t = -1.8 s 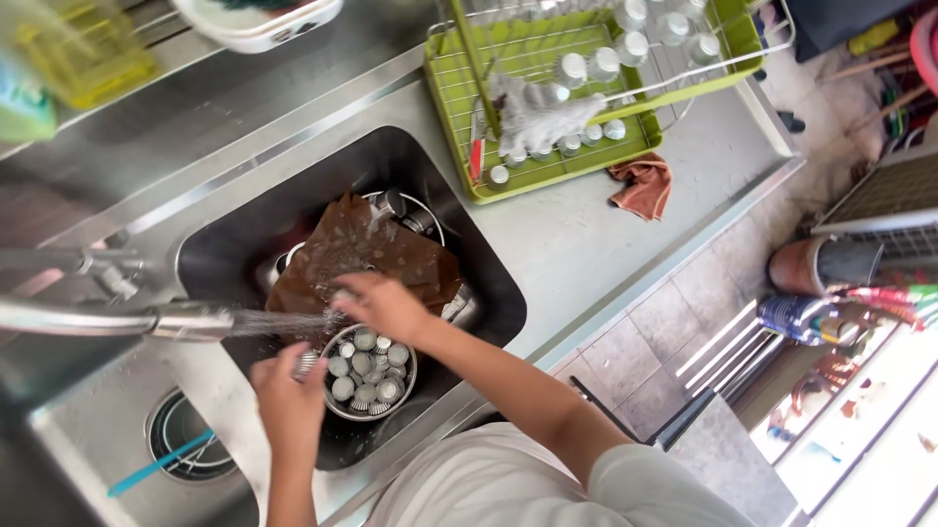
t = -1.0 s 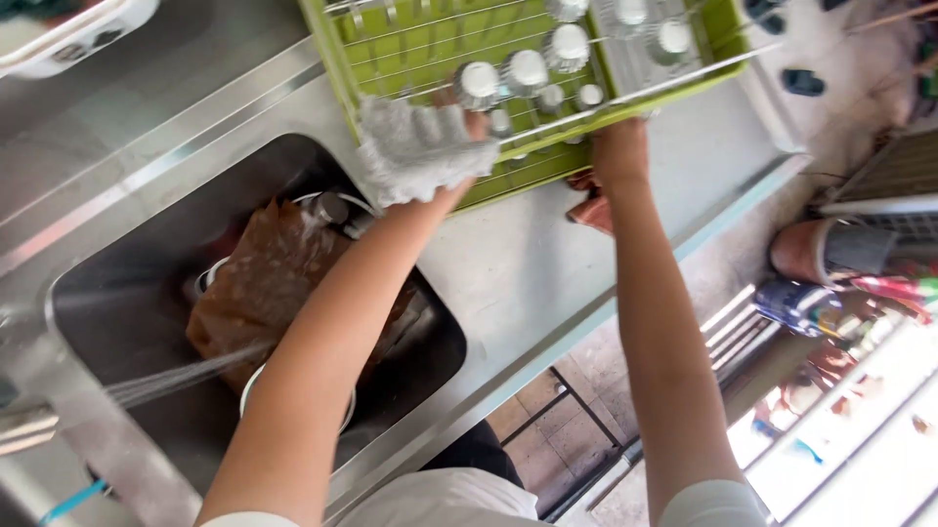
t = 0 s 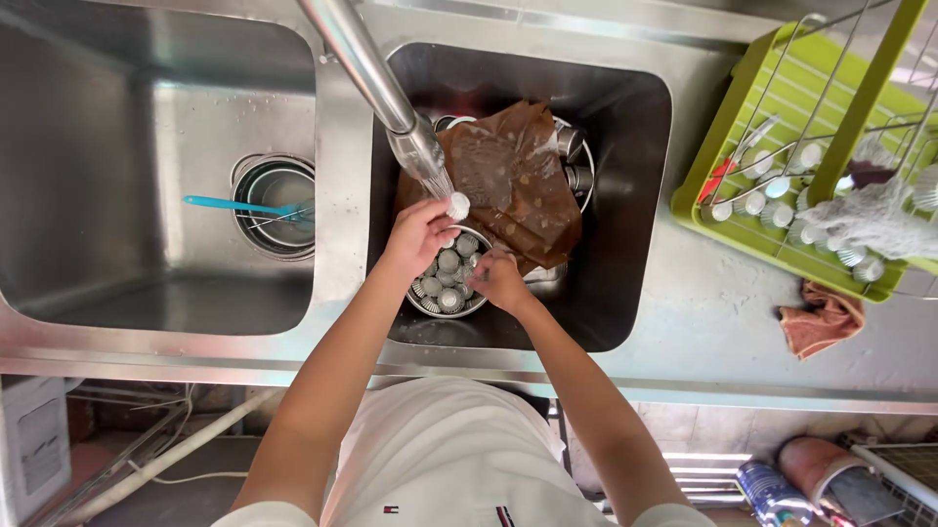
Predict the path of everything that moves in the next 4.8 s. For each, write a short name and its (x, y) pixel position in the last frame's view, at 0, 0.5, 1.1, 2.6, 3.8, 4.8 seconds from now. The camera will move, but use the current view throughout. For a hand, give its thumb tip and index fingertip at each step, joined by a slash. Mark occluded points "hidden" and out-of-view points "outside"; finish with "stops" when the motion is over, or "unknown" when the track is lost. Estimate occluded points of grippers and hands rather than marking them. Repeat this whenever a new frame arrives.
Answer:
small fluted metal tart mold: (457, 206) (439, 179) (371, 213) (389, 195) outside outside
small fluted metal tart mold: (478, 269) (465, 225) (423, 188) (432, 184) outside hidden
left hand: (443, 204)/(448, 204) (421, 176)/(439, 174) (358, 217)/(364, 220) (394, 204)/(394, 205) outside (466, 280)/(453, 271)
right hand: (469, 284)/(478, 278) (469, 221)/(469, 230) (419, 186)/(415, 175) (435, 174)/(425, 178) outside (504, 271)/(504, 269)

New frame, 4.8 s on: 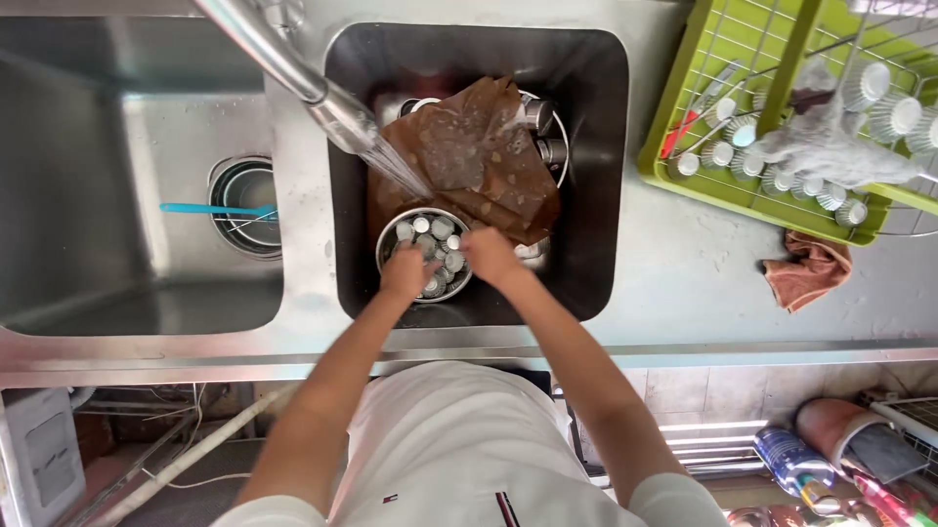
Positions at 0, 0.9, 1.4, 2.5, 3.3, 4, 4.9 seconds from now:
small fluted metal tart mold: hidden (413, 197) (370, 180) (384, 165) (370, 183) (370, 174) (354, 176)
small fluted metal tart mold: hidden (442, 261) (401, 184) (403, 187) (378, 177) (394, 178) (387, 176)
left hand: (436, 265)/(423, 257) (403, 197)/(408, 198) (357, 177)/(361, 178) (372, 177)/(373, 171) (369, 177)/(373, 176) (385, 166)/(383, 169) (383, 172)/(376, 166)
right hand: (468, 251)/(468, 250) (426, 270)/(436, 262) (421, 181)/(410, 179) (411, 208)/(403, 199) (385, 200)/(373, 192) (397, 203)/(394, 155) (391, 199)/(385, 152)

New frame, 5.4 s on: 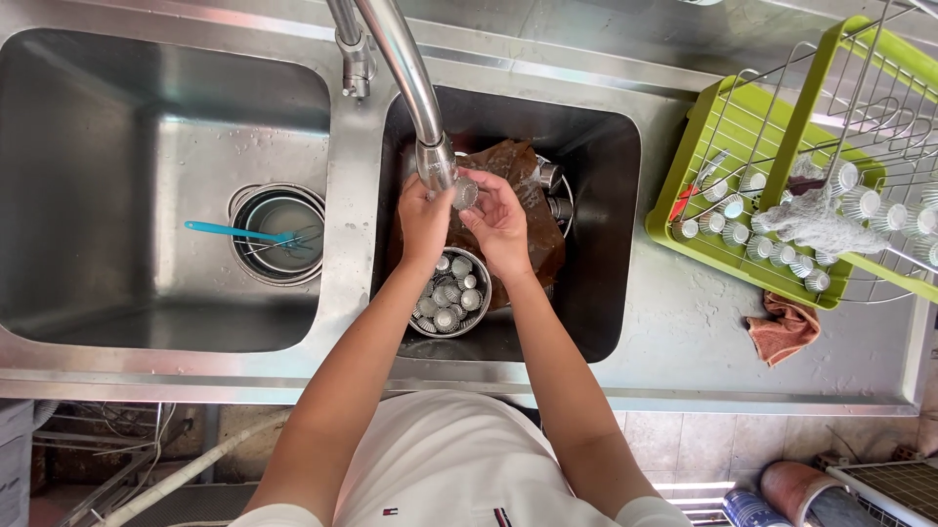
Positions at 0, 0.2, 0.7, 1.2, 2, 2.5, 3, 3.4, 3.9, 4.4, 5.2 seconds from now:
small fluted metal tart mold: hidden hidden hidden hidden hidden hidden hidden hidden (441, 208) (417, 201) (413, 197)
small fluted metal tart mold: hidden hidden hidden hidden hidden hidden hidden hidden (473, 281) (446, 216) (449, 205)
left hand: (451, 182)/(454, 173) (460, 186)/(458, 173) (461, 185)/(462, 173) (456, 186)/(455, 173) (534, 269)/(526, 251) (736, 246)/(739, 237) (544, 270)/(542, 268) (427, 292)/(431, 288) (435, 208)/(439, 198) (426, 209)/(413, 186) (398, 194)/(407, 180)
right hand: (459, 215)/(469, 173) (460, 215)/(470, 172) (460, 214)/(472, 171) (454, 215)/(462, 175) (640, 253)/(650, 234) (839, 245)/(864, 240) (844, 242)/(844, 233) (473, 296)/(472, 291) (465, 285)/(471, 284) (465, 204)/(436, 209) (433, 216)/(444, 188)

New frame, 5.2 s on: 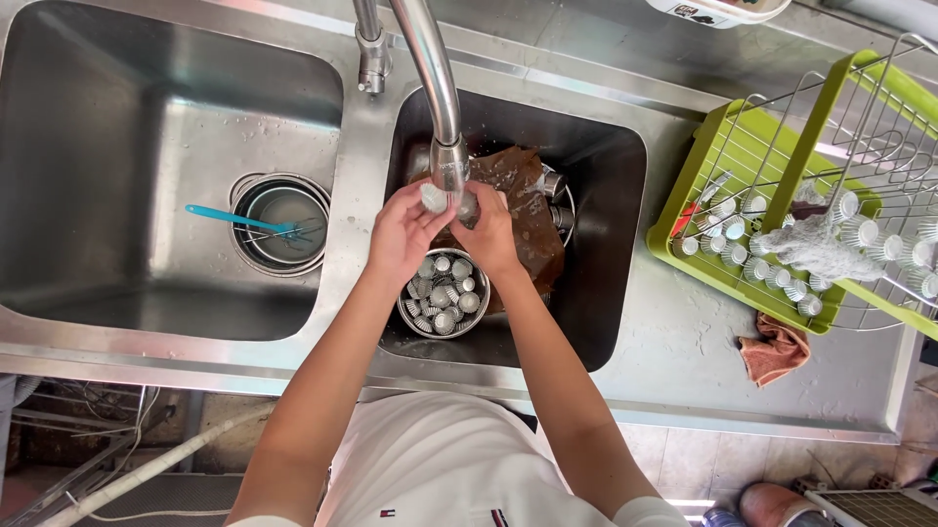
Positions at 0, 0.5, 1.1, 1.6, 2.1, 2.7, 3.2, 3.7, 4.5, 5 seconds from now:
small fluted metal tart mold: (434, 198) (461, 206) (407, 190) (408, 227) (440, 205) (454, 209) (427, 211) hidden hidden hidden
small fluted metal tart mold: (466, 208) (487, 220) (450, 200) (449, 203) (481, 219) (472, 211) (464, 203) (630, 277) (802, 292) hidden
left hand: (421, 193)/(429, 181) (466, 208)/(473, 200) (411, 188)/(407, 185) (405, 220)/(410, 215) (451, 206)/(457, 203) (459, 205)/(469, 194) (434, 205)/(443, 197) (529, 273)/(523, 253) (771, 299)/(754, 283) (467, 302)/(471, 290)
right hand: (449, 217)/(463, 191) (472, 229)/(482, 206) (441, 214)/(450, 197) (433, 222)/(443, 194) (478, 211)/(463, 216) (464, 218)/(454, 201) (460, 203)/(465, 187) (623, 281)/(636, 264) (790, 288)/(815, 297) (494, 311)/(490, 308)

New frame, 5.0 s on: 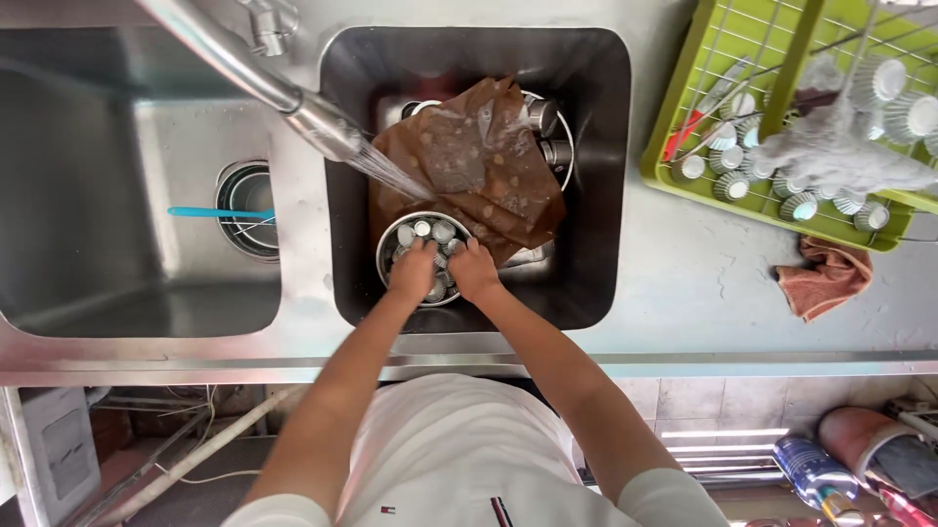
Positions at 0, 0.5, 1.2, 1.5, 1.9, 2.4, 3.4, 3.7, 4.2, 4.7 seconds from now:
small fluted metal tart mold: hidden (406, 216) (371, 178) (318, 179) (298, 203) (324, 207) (366, 181) (332, 187) (345, 196) (364, 189)
small fluted metal tart mold: hidden (455, 257) (429, 205) (392, 195) (378, 172) (357, 187) (438, 195) (389, 187) (387, 198) (409, 185)
left hand: (431, 266)/(434, 252) (408, 216)/(397, 208) (362, 173)/(368, 157) (298, 177)/(319, 171) (273, 198)/(296, 198) (299, 203)/(325, 198) (373, 187)/(361, 175) (312, 180)/(329, 183) (338, 195)/(344, 190) (377, 183)/(371, 177)
right hand: (464, 272)/(459, 268) (451, 269)/(453, 266) (448, 195)/(429, 183) (411, 185)/(392, 169) (395, 162)/(374, 160) (346, 199)/(363, 159) (420, 203)/(438, 173) (376, 195)/(392, 173) (376, 182)/(373, 178) (398, 186)/(407, 181)

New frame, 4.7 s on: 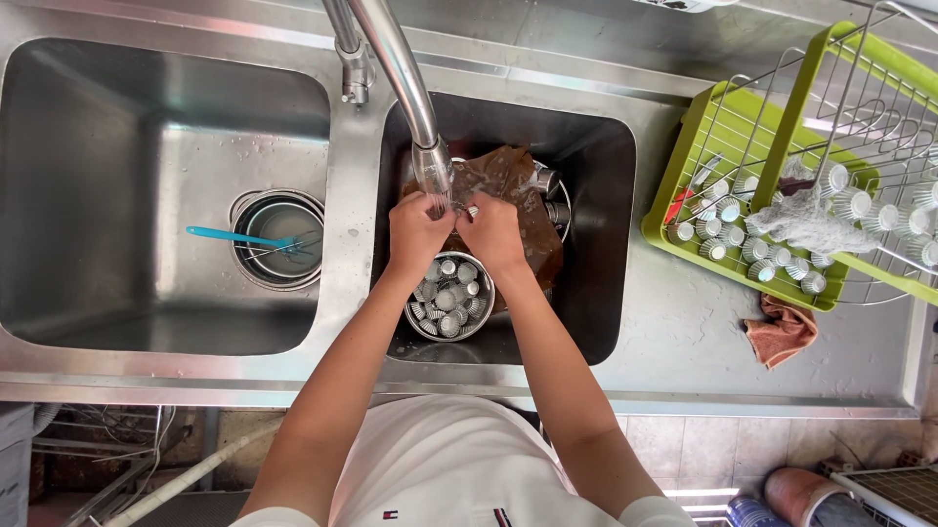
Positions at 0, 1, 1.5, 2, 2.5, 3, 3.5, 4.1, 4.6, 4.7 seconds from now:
small fluted metal tart mold: (437, 211) (432, 195) (447, 205) (462, 214) hidden hidden hidden hidden hidden hidden
small fluted metal tart mold: (471, 212) (464, 208) (460, 197) (487, 201) (701, 306) hidden hidden hidden hidden hidden
small fluted metal tart mold: hidden hidden hidden hidden hidden hidden hidden (443, 275) (444, 204) (438, 205)
small fluted metal tart mold: hidden hidden hidden hidden hidden hidden hidden hidden (462, 251) (457, 226)
left hand: (450, 206)/(445, 201) (451, 194)/(444, 190) (433, 196)/(442, 195) (463, 201)/(469, 197) (559, 283)/(554, 285) (762, 254)/(756, 245) (531, 263)/(532, 256) (447, 272)/(439, 280) (427, 199)/(435, 199) (421, 199)/(427, 200)
right hand: (461, 212)/(469, 209) (455, 206)/(464, 203) (451, 197)/(458, 192) (500, 183)/(475, 199) (722, 294)/(715, 281) (832, 246)/(841, 237) (809, 264)/(813, 255) (450, 313)/(443, 299) (462, 258)/(455, 243) (459, 233)/(454, 214)

